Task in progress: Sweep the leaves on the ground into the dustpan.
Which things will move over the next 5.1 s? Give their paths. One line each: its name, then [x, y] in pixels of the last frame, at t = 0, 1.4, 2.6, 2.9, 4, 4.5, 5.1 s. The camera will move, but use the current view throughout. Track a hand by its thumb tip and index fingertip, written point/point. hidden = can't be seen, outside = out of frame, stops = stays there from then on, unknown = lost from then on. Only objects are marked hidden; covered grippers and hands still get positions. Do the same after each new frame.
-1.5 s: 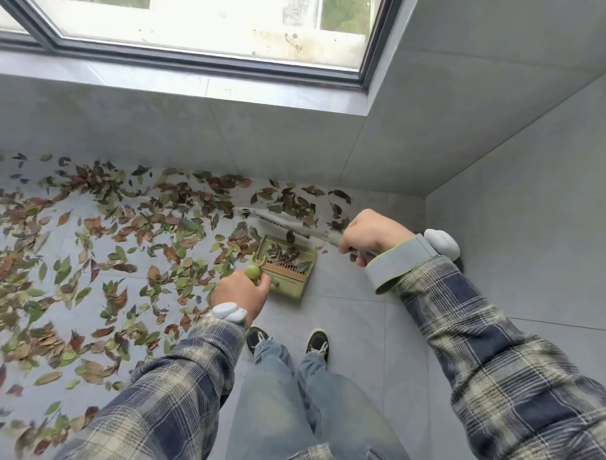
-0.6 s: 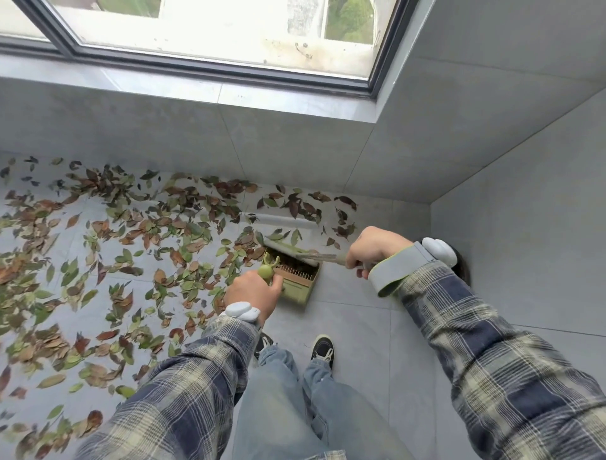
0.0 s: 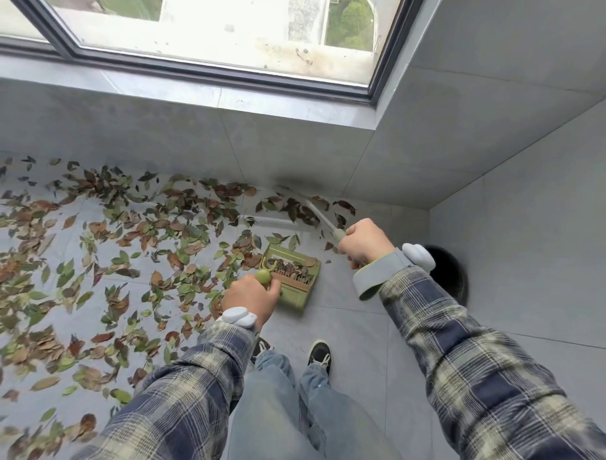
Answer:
grey-green broom: [315, 211] [322, 209] [355, 221] [328, 248] [348, 232] [360, 215] [331, 225]
right hand: [345, 247]/[344, 250] [343, 247]/[343, 244] [372, 265]/[371, 265] [350, 290]/[354, 292] [356, 271]/[357, 275] [376, 256]/[374, 257] [361, 256]/[362, 254]

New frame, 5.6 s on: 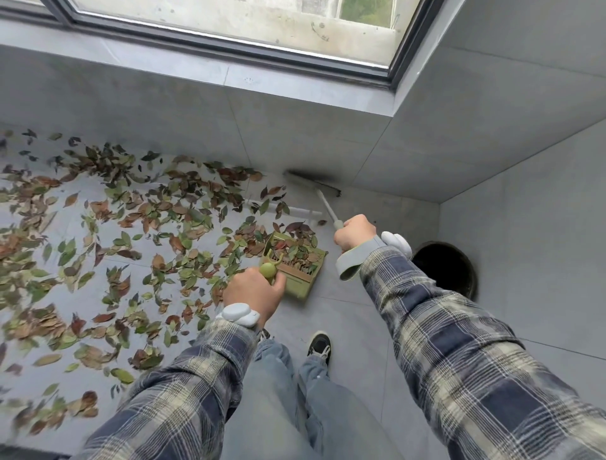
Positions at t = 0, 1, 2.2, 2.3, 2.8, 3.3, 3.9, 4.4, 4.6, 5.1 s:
green long-handled dustpan: [294, 267] [289, 283] [301, 291] [301, 293] [299, 302] [288, 307] [283, 280] [283, 278] [284, 280] [288, 298]
grey-green broom: [325, 201] [315, 241] [393, 245] [395, 251] [348, 276] [320, 266] [310, 226] [314, 234] [314, 233] [325, 284]
left hand: [277, 269]/[261, 285] [271, 291]/[255, 310] [278, 296]/[262, 312] [275, 299]/[257, 320] [271, 310]/[252, 325] [261, 314]/[245, 334] [258, 275]/[243, 297] [261, 271]/[246, 295] [259, 272]/[243, 294] [266, 294]/[250, 317]
right hand: [339, 235]/[339, 238] [341, 277]/[345, 281] [397, 293]/[402, 291] [393, 301]/[398, 297] [349, 319]/[352, 319] [337, 300]/[341, 294] [334, 263]/[332, 261] [361, 264]/[358, 261] [350, 264]/[349, 265] [390, 307]/[382, 302]

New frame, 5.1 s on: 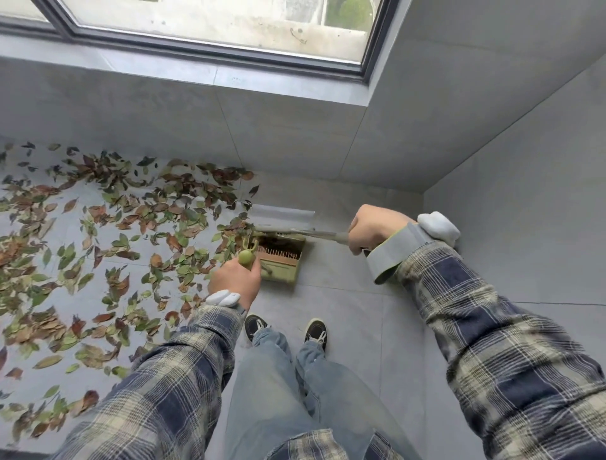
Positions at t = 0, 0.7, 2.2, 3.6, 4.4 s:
green long-handled dustpan: [277, 258] [268, 291] outside outside outside
grey-green broom: [308, 234] [303, 247] outside outside outside
left hand: [258, 255]/[244, 275] [229, 287]/[217, 302] outside outside outside
right hand: [363, 247]/[358, 247] [349, 283]/[349, 274] outside outside outside

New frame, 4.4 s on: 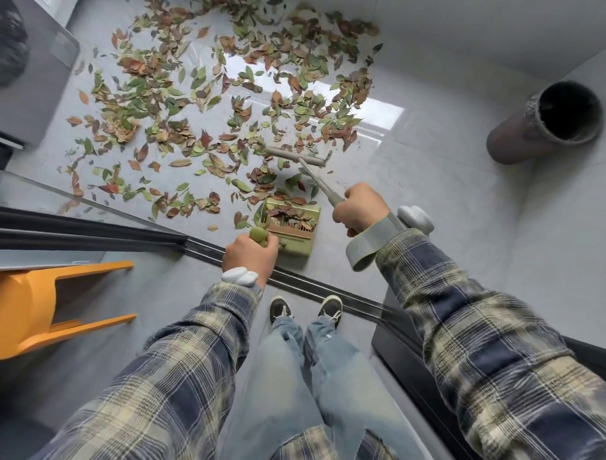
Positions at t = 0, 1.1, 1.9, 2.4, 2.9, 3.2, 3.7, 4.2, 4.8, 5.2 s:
green long-handled dustpan: [289, 228] [282, 226] [282, 221] [284, 223] [279, 219] [280, 218] [288, 223] [284, 226] [291, 232] [292, 233]
grey-green broom: [314, 177] [305, 195] [307, 158] [311, 188] [299, 145] [302, 158] [318, 180] [305, 179] [328, 192] [329, 183]
left hand: [269, 233]/[258, 254] [260, 226]/[251, 246] [261, 221]/[250, 240] [261, 221]/[254, 242] [261, 220]/[251, 240] [261, 218]/[252, 239] [263, 221]/[254, 243] [262, 222]/[252, 245] [266, 229]/[256, 251] [265, 228]/[256, 249]
right hand: [343, 213]/[342, 213] [346, 217]/[346, 221] [319, 192]/[323, 195] [338, 172]/[341, 169] [312, 162]/[312, 165] [309, 183]/[312, 187] [338, 166]/[338, 167] [323, 205]/[325, 206] [370, 214]/[371, 220] [346, 219]/[346, 219]

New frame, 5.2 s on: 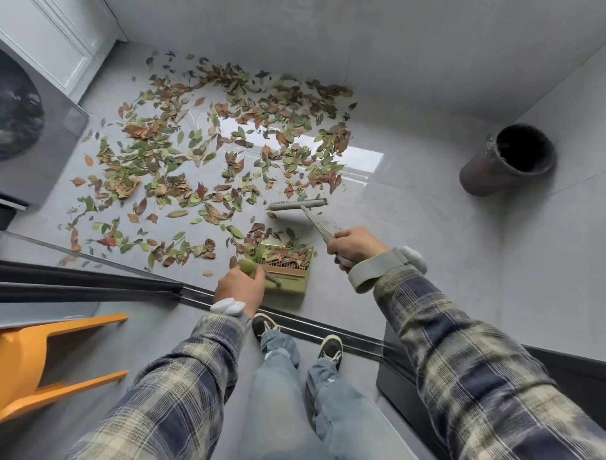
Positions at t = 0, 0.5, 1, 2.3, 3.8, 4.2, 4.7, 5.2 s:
green long-handled dustpan: [283, 268] [286, 272] [291, 281] [295, 280] [292, 268] [289, 269] [286, 230] [301, 206]
grey-green broom: [313, 220] [316, 245] [353, 232] [326, 234] [314, 235] [309, 251] [316, 192] [337, 147]
left hand: [258, 266]/[250, 286] [259, 263]/[247, 281] [263, 277]/[249, 297] [269, 280]/[256, 299] [275, 264]/[263, 286] [274, 263]/[262, 281] [274, 230]/[260, 248] [290, 202]/[275, 222]
right hand: [331, 252]/[331, 251] [353, 257]/[356, 259] [373, 265]/[377, 263] [342, 260]/[342, 264] [336, 263]/[340, 261] [347, 267]/[349, 269] [359, 218]/[360, 220] [367, 180]/[368, 180]

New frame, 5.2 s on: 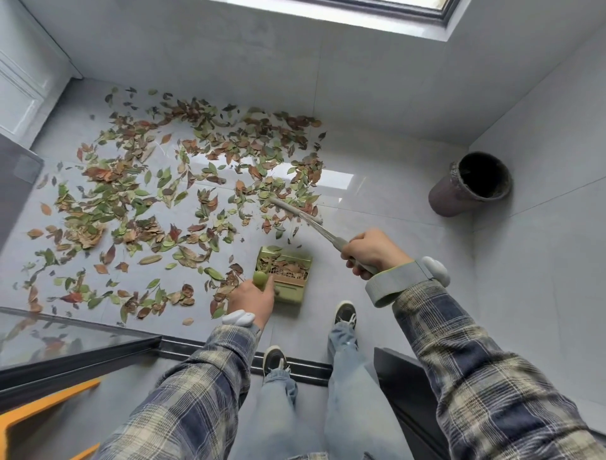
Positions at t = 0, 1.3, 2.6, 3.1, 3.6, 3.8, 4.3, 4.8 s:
green long-handled dustpan: [282, 276] [300, 209] [302, 216] stops
grey-green broom: [314, 224] [311, 177] [314, 170] [315, 193] [304, 165] [300, 162] [308, 180] [302, 162]
left hand: [271, 274]/[257, 294] [286, 217]/[281, 237] [288, 216]/[283, 235] [283, 217]/[277, 236] stops
right hand: [347, 257]/[348, 256] [331, 196]/[332, 196] [331, 201]/[337, 197] [338, 196]/[337, 198] [327, 189]/[327, 187] [319, 191]/[320, 184] [326, 174]/[325, 175] [319, 181]/[319, 179]

